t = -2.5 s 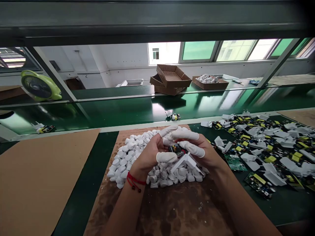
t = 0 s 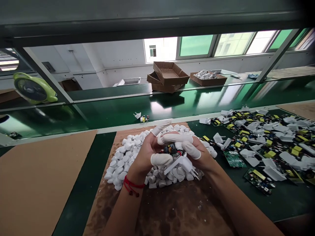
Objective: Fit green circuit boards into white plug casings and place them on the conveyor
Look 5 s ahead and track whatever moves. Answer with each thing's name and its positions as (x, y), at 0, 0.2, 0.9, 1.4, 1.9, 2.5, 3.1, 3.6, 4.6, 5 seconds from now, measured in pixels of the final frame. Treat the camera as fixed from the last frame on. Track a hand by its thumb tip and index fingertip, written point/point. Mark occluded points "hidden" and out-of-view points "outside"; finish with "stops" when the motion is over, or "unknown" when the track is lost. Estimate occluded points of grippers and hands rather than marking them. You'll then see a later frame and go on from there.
green circuit board with white plug: hidden (177, 154) hidden hidden (171, 144) (176, 146) (177, 144) (180, 145) (151, 130) (69, 127)
small white pad: (179, 146) (180, 147) (179, 142) (179, 141) hidden hidden hidden hidden (149, 131) hidden
left hand: (174, 163)/(171, 119) (174, 163)/(169, 119) (174, 158)/(171, 119) (173, 158)/(171, 119) (177, 151)/(168, 120) (179, 154)/(173, 124) (179, 150)/(170, 120) (181, 149)/(173, 123) (144, 122)/(153, 122) (129, 122)/(126, 116)
right hand: (183, 144)/(164, 140) (182, 145)/(165, 145) (182, 137)/(169, 134) (184, 136)/(170, 127) (177, 131)/(178, 140) (173, 133)/(178, 144) (178, 128)/(177, 142) (175, 135)/(171, 134) (178, 132)/(172, 123) (181, 129)/(175, 123)

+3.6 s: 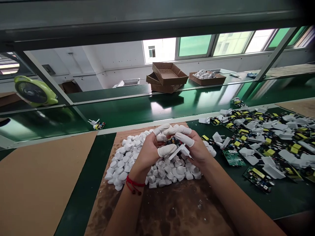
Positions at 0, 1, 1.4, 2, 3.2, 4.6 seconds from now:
green circuit board with white plug: (175, 144) (149, 130) (36, 134) stops
green circuit board with white plug: (207, 142) (207, 142) (207, 142) (206, 135) (210, 126) (137, 128)
left hand: (180, 149)/(172, 123) (143, 123)/(152, 122) (128, 123)/(126, 117) (134, 129)/(134, 123) (147, 130)/(149, 127) (132, 124)/(137, 117)
right hand: (174, 135)/(170, 134) (176, 132)/(170, 123) (180, 129)/(173, 123) (207, 136)/(202, 135) (213, 115)/(209, 110) (165, 173)/(159, 176)

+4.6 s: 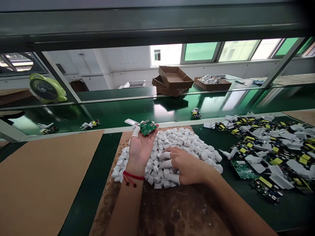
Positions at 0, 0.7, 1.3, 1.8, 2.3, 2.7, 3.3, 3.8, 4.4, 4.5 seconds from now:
green circuit board with white plug: (146, 128) (150, 125) (153, 128) (152, 128) (149, 128) (150, 128) (169, 135) (171, 137) (173, 139) (172, 139)
small white pad: hidden hidden hidden hidden hidden (169, 153) (179, 136) (179, 137) (184, 133) (185, 134)
left hand: (140, 125)/(145, 118) (144, 123)/(151, 117) (144, 125)/(154, 119) (142, 125)/(155, 121) (140, 124)/(154, 120) (141, 124)/(154, 120) (176, 142)/(168, 133) (181, 148)/(170, 138) (180, 140)/(171, 136) (179, 139)/(171, 136)
right hand: (170, 174)/(164, 177) (171, 173)/(168, 177) (174, 172)/(170, 175) (175, 168)/(173, 174) (165, 170)/(168, 174) (171, 154)/(168, 156) (182, 138)/(181, 134) (179, 139)/(177, 138) (187, 132)/(187, 127) (187, 134)/(187, 129)

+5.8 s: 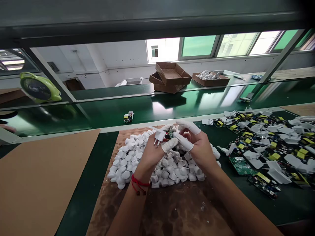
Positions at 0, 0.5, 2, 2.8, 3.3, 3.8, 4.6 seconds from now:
green circuit board with white plug: (168, 135) (173, 141) (175, 142) (177, 144) (176, 144) (178, 145) (174, 142)
left hand: (179, 143)/(169, 130) (181, 153)/(172, 135) (182, 147)/(173, 133) (186, 157)/(180, 135) (185, 158)/(177, 133) (184, 155)/(177, 134) (176, 139)/(180, 132)
right hand: (176, 136)/(176, 123) (180, 142)/(172, 123) (180, 138)/(173, 125) (181, 138)/(178, 133) (183, 135)/(177, 132) (185, 130)/(175, 126) (179, 137)/(172, 120)

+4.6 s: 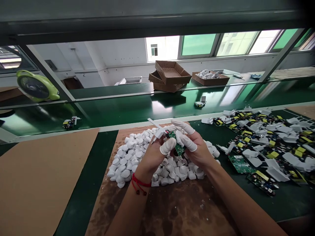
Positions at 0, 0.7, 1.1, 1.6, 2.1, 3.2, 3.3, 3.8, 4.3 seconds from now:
green circuit board with white plug: (174, 141) (174, 141) (174, 141) (174, 144) (175, 148) (176, 145) (175, 144) (177, 147) (177, 150)
small white pad: (179, 138) (179, 138) (178, 136) (181, 140) (185, 145) (184, 142) (182, 141) (183, 143) (182, 147)
left hand: (176, 137)/(179, 131) (176, 138)/(178, 130) (179, 140)/(175, 125) (185, 155)/(181, 128) (189, 162)/(186, 131) (174, 150)/(171, 135) (173, 148)/(172, 130) (181, 154)/(175, 126) (173, 152)/(172, 132)
right hand: (179, 135)/(172, 118) (178, 137)/(171, 120) (177, 138)/(171, 120) (178, 145)/(169, 124) (181, 146)/(169, 127) (181, 150)/(172, 121) (183, 146)/(172, 121) (187, 129)/(170, 121) (183, 138)/(169, 125)

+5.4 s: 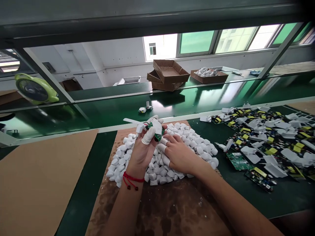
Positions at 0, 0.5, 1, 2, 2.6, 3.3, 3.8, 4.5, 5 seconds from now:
green circuit board with white plug: (154, 130) (157, 131) (160, 132) (152, 131) (152, 131) (151, 132) (152, 133) (179, 148) (175, 142)
small white pad: (157, 127) (161, 127) (167, 129) (157, 129) (157, 129) (151, 129) (152, 130) hidden hidden
left hand: (156, 127)/(155, 116) (165, 131)/(161, 120) (172, 138)/(162, 127) (153, 122)/(156, 120) (153, 122)/(156, 120) (142, 122)/(154, 123) (143, 121)/(155, 126) (181, 161)/(180, 131) (179, 156)/(170, 119)
right hand: (167, 158)/(164, 154) (166, 157)/(164, 158) (166, 159)/(163, 158) (171, 150)/(167, 151) (186, 142)/(180, 144) (190, 140)/(181, 134) (190, 139)/(181, 134) (181, 127)/(179, 122) (184, 140)/(180, 136)

